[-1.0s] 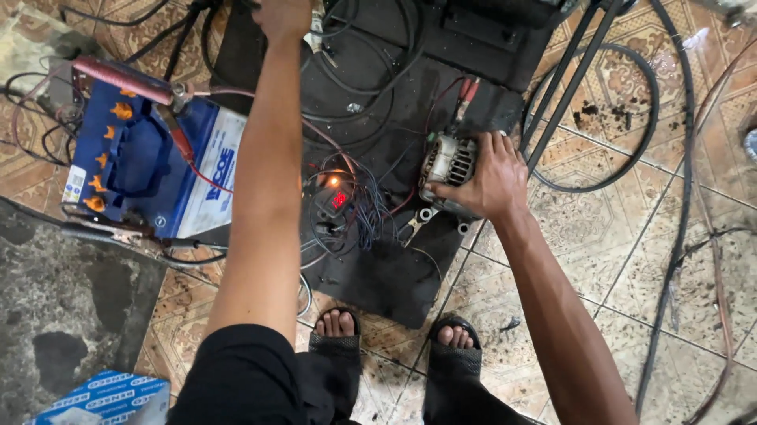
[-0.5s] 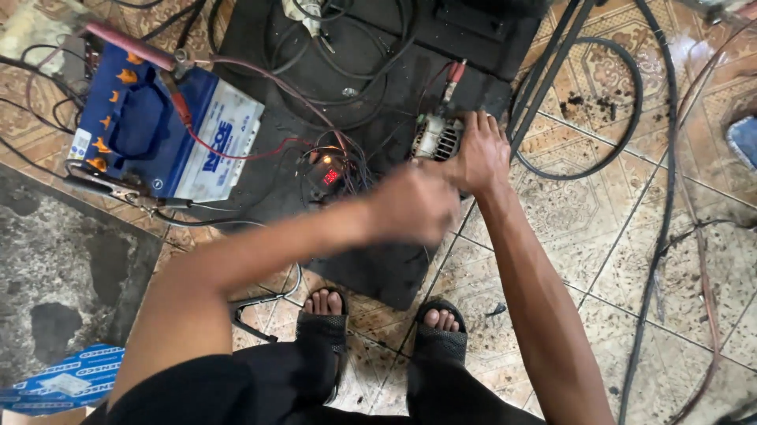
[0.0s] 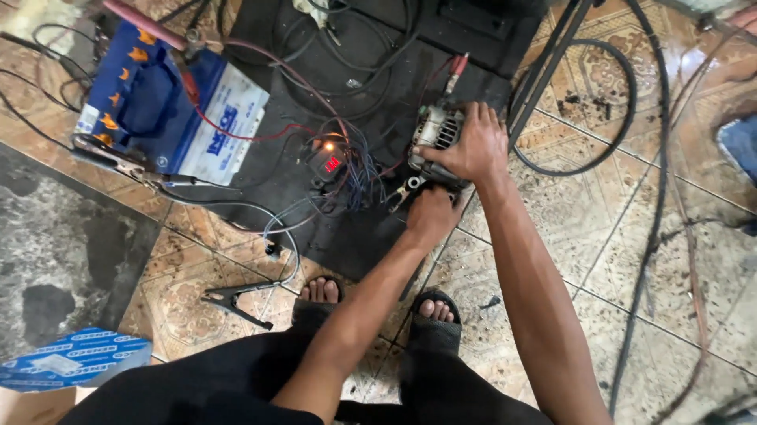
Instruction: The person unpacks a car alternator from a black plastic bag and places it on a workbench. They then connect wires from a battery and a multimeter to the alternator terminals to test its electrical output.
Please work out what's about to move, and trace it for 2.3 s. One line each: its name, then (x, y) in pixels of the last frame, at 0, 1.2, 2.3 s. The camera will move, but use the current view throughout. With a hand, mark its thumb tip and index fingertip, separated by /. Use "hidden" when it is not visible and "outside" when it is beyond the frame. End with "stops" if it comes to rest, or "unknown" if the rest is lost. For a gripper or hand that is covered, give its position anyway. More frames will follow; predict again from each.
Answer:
car alternator: (442, 142) (453, 157) (442, 157)
left hand: (464, 199)/(443, 203) (471, 204)/(465, 204) (450, 215)/(453, 220)
right hand: (417, 156)/(463, 115) (421, 138)/(467, 143) (408, 134)/(457, 118)

